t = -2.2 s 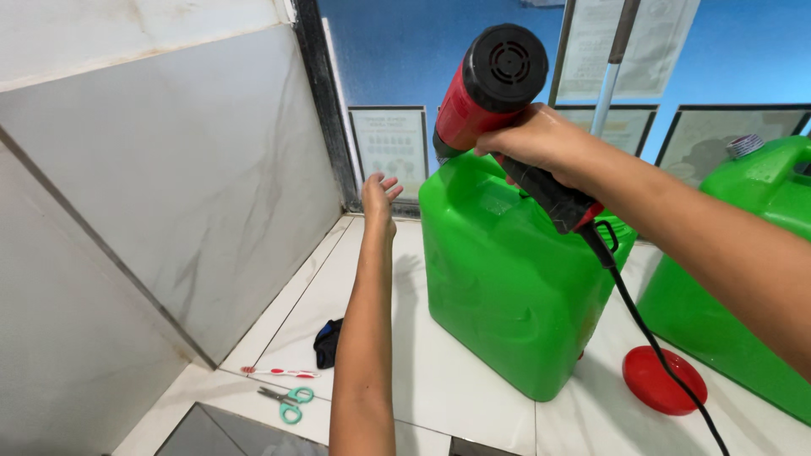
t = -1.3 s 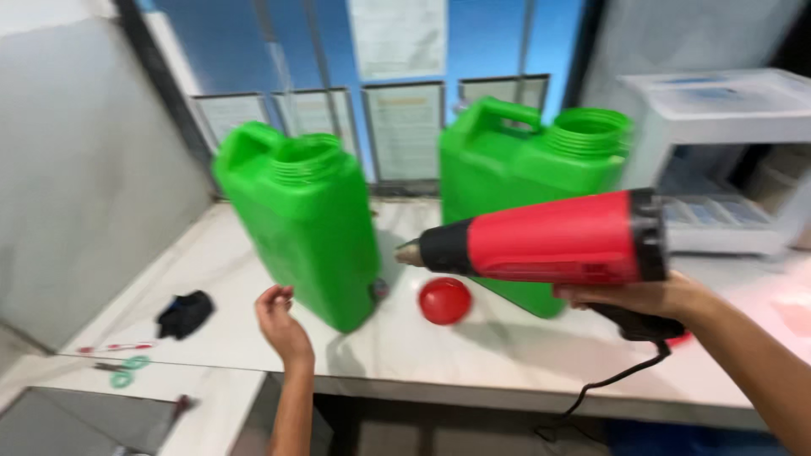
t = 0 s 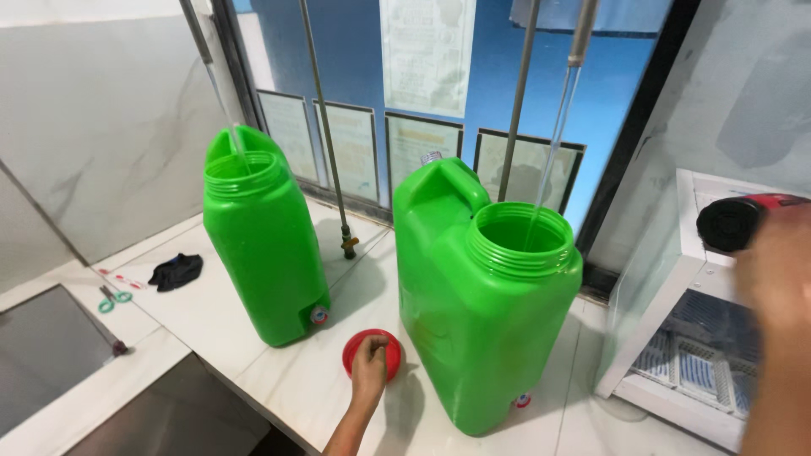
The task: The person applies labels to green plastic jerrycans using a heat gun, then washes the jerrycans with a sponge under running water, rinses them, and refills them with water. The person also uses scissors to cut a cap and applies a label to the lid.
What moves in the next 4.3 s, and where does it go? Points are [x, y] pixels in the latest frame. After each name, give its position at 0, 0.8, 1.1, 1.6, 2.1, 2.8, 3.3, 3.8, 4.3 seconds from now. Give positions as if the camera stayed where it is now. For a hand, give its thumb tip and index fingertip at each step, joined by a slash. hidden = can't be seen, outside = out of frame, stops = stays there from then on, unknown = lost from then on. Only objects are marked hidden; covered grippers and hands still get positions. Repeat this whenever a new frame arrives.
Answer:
red jerrycan lid: outside outside outside outside outside outside [351, 244] [388, 301] [388, 296]
left hand: [382, 345]/[387, 339] [382, 411]/[387, 397] [442, 427]/[447, 416] outside/[470, 449] outside [291, 445]/[272, 413] [326, 244]/[339, 233] [385, 304]/[355, 298] [380, 304]/[359, 297]
right hand: [659, 219]/[655, 205] [517, 263]/[506, 256] [572, 396]/[579, 354] outside/[558, 426] outside [450, 400]/[438, 377] [561, 254]/[535, 252] unknown

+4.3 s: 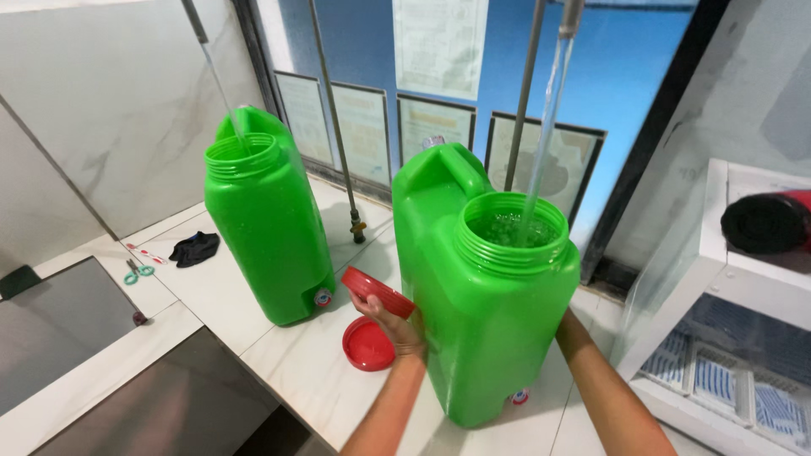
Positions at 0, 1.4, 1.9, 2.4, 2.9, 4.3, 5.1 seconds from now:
red jerrycan lid: [378, 293] [437, 200] [449, 205] [458, 203] [464, 201] [513, 223] [542, 235]
left hand: [369, 300]/[355, 290] [428, 196]/[418, 161] [439, 194]/[430, 165] [453, 194]/[436, 163] [458, 191]/[442, 161] [450, 183]/[419, 164] [572, 210]/[532, 193]

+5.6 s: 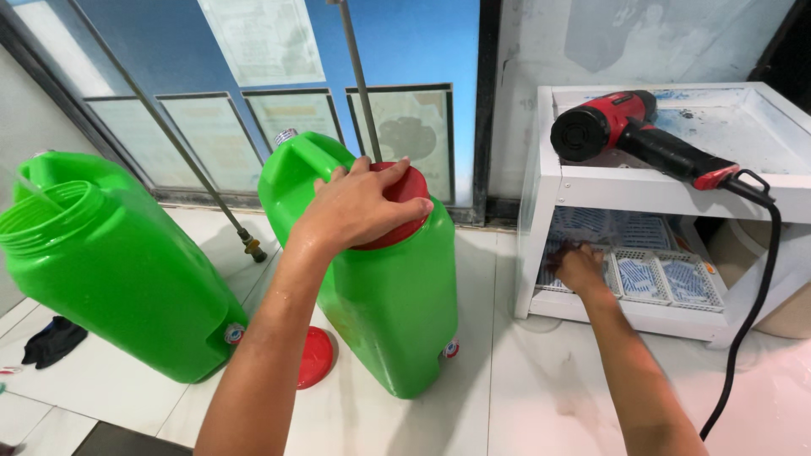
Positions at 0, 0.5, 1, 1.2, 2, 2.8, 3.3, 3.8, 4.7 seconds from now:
red and black heat gun: [615, 123] [615, 123] [615, 123] [615, 123] [615, 123] [615, 123] [615, 123] [603, 119] [626, 279]
red jerrycan lid: [390, 205] [377, 203] [355, 195] stops
printed plastic shrink seal band: hidden [564, 234] [492, 272] [487, 278] [357, 223] [358, 216] [367, 217] [364, 216] [357, 220]
left hand: [428, 210]/[405, 162] [410, 214]/[404, 168] [435, 269]/[446, 286] [430, 254]/[442, 259] [285, 202]/[278, 198] [295, 188]/[296, 186] [302, 171]/[306, 163] [301, 169]/[305, 174] [328, 228]/[271, 183]
right hand: [551, 269]/[554, 262] [583, 227]/[584, 223] [556, 251]/[526, 261] [517, 284]/[502, 272] [405, 171]/[391, 151] [392, 154]/[382, 137] [543, 108]/[557, 65] [607, 145]/[627, 129] [599, 309]/[571, 287]

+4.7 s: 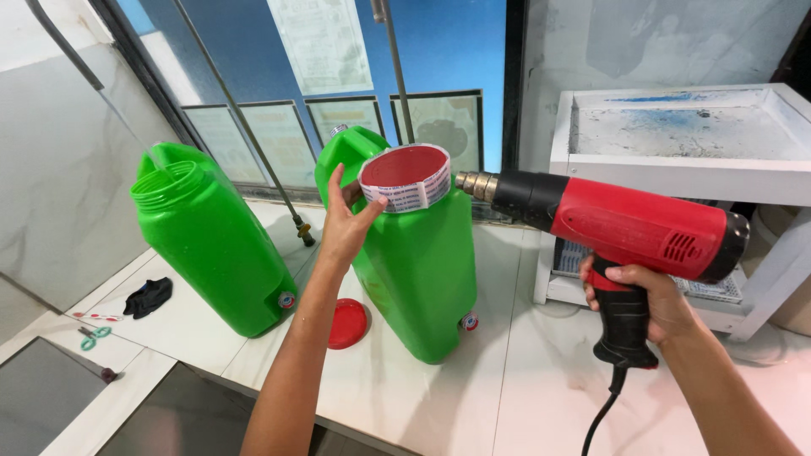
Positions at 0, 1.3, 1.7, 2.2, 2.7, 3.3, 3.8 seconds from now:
red and black heat gun: [627, 231] [490, 280] [426, 182] [563, 116] [611, 136] [587, 248] [399, 390]
left hand: [384, 200]/[340, 165] [365, 178]/[367, 156] [367, 168]/[378, 146] [365, 139]/[377, 121] [390, 141]/[404, 130] [281, 157]/[317, 143] [300, 212]/[333, 198]
right hand: [613, 272]/[590, 257] [534, 332]/[535, 311] [523, 235]/[527, 230] [619, 184]/[609, 182] [619, 202]/[595, 205] [611, 307]/[590, 290] [399, 408]/[423, 401]

